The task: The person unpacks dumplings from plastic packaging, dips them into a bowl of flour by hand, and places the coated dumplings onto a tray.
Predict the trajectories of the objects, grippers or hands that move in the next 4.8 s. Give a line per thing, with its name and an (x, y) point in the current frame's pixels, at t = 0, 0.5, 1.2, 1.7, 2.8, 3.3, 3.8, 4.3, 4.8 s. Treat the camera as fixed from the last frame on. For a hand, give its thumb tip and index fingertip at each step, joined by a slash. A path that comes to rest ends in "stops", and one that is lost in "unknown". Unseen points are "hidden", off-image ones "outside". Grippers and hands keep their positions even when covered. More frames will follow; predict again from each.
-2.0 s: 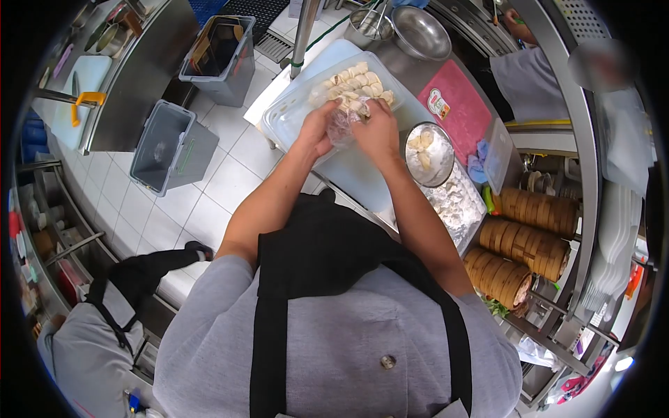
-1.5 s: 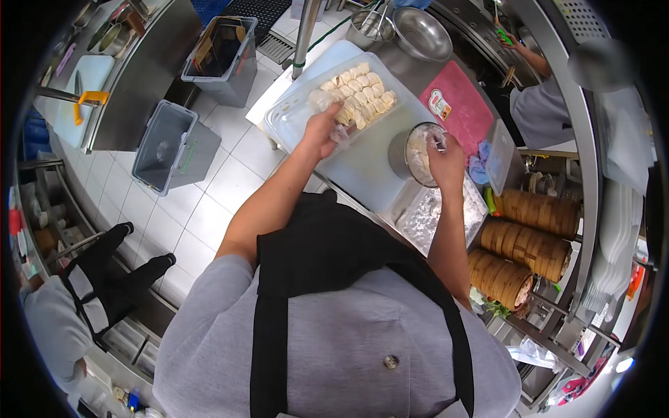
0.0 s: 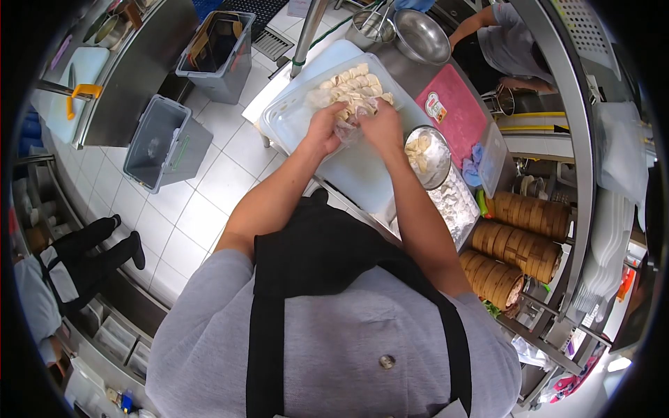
right hand: (362, 110)/(371, 99) (418, 126)/(419, 119) (377, 105)/(378, 94) (375, 108)/(372, 91) (367, 113)/(370, 94) (373, 104)/(374, 89) (378, 93)/(375, 83) (376, 94)/(368, 77) (388, 102)/(382, 87)

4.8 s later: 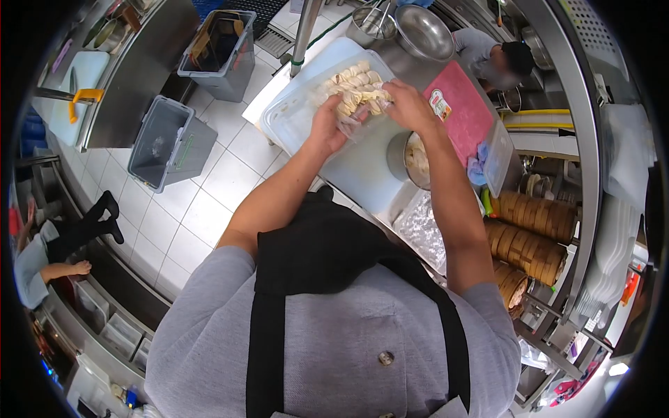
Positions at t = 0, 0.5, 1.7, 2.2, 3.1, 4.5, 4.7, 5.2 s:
clear plastic tray of dumplings: (352, 95) (354, 95) (364, 98) stops
left hand: (339, 91)/(354, 88) (339, 91)/(353, 90) (342, 91)/(356, 91) (342, 92)/(358, 92) (346, 92)/(360, 93) (350, 98)/(362, 97) (345, 96)/(359, 95) (344, 97)/(357, 95)
right hand: (389, 101)/(383, 85) (403, 92)/(392, 80) (415, 169)/(433, 141) (414, 162)/(428, 141) (427, 156)/(440, 140) (476, 223)/(480, 217) (487, 209)/(489, 204) (418, 167)/(422, 151)

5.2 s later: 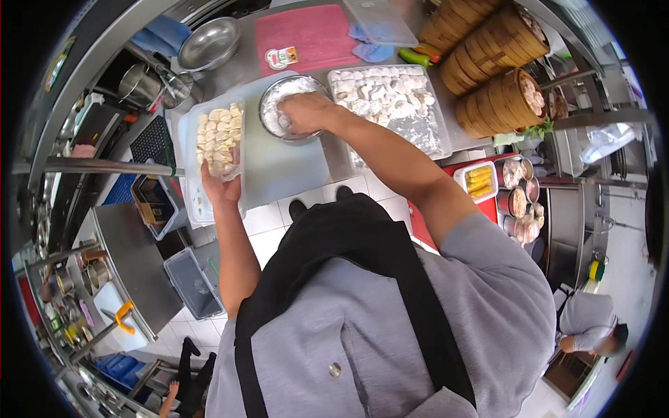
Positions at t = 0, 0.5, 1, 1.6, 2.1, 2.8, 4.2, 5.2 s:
clear plastic tray of dumplings: (219, 139) (219, 143) (217, 146) (209, 150) (211, 148) (210, 151) (212, 147) (211, 143)
left hand: (205, 158)/(215, 142) (205, 172)/(210, 161) (206, 187)/(208, 171) (205, 179)/(208, 166) (212, 172)/(213, 158) (217, 165)/(216, 155) (226, 155)/(219, 145) (217, 157)/(217, 150)
right hand: (295, 123)/(287, 109) (407, 84)/(418, 78) (241, 114)/(240, 103) (217, 159)/(215, 139) (219, 155)/(210, 132) (211, 137)/(216, 121) (212, 144)/(206, 130) (218, 158)/(215, 148)

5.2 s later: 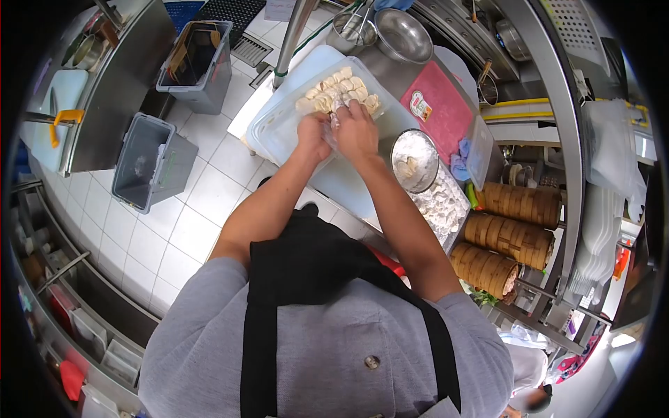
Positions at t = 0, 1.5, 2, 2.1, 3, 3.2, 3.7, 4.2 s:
handful of pale dumplings: hidden hidden hidden hidden (343, 103) (384, 122) (410, 164) hidden
left hand: (328, 113)/(333, 108) (305, 111)/(317, 104) (304, 105)/(322, 100) (304, 106)/(318, 101) (311, 107)/(322, 99) (312, 106)/(324, 101) (324, 105)/(328, 102) (319, 103)/(329, 96)
right hand: (335, 119)/(342, 110) (325, 115)/(322, 101) (328, 118)/(330, 104) (337, 107)/(341, 95) (342, 111)/(348, 96) (389, 122)/(393, 107) (414, 122)/(414, 113) (338, 93)/(343, 81)

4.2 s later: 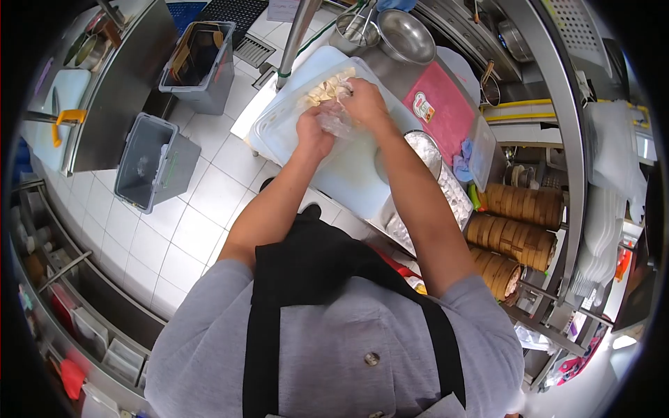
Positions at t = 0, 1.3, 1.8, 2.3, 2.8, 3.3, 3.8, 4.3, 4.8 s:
left hand: (322, 104)/(332, 97) (294, 119)/(300, 120) (307, 116)/(310, 100) (304, 112)/(309, 109) (308, 106)/(305, 104) (310, 101)/(309, 100) (324, 99)/(331, 92) (323, 96)/(328, 95) (322, 90)/(338, 81)
right hand: (341, 94)/(346, 82) (305, 104)/(317, 88) (316, 99)/(325, 90) (351, 77)/(343, 76) (332, 81)/(339, 81) (331, 82)/(346, 76) (329, 82)/(343, 78) (340, 73)/(347, 72) (356, 71)/(354, 71)

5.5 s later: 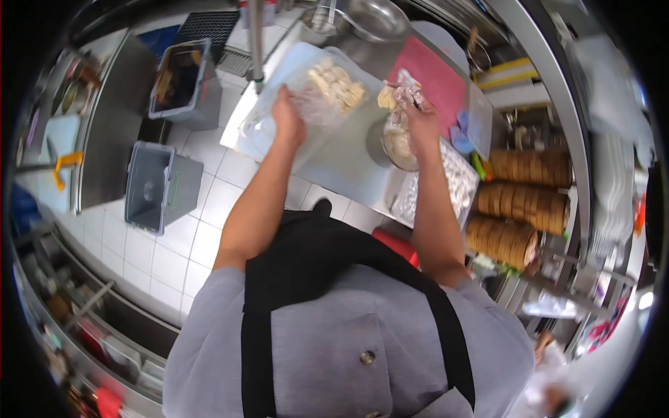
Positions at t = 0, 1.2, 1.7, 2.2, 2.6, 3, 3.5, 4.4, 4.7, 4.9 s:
left hand: (287, 83)/(297, 86) (382, 133)/(379, 132) (381, 128)/(379, 130) (382, 125)/(378, 128) (385, 127)/(382, 129) (384, 128)/(383, 128) (384, 130)/(381, 133) (374, 112)/(368, 107) (377, 213)/(370, 198) (388, 273)/(383, 259)
right hand: (399, 92)/(398, 85) (390, 148)/(401, 141) (386, 151)/(397, 144) (388, 145)/(403, 136) (380, 147)/(397, 138) (387, 157)/(403, 147) (389, 150)/(404, 142) (446, 277)/(448, 275) (413, 345)/(414, 343) (401, 351)/(404, 348)

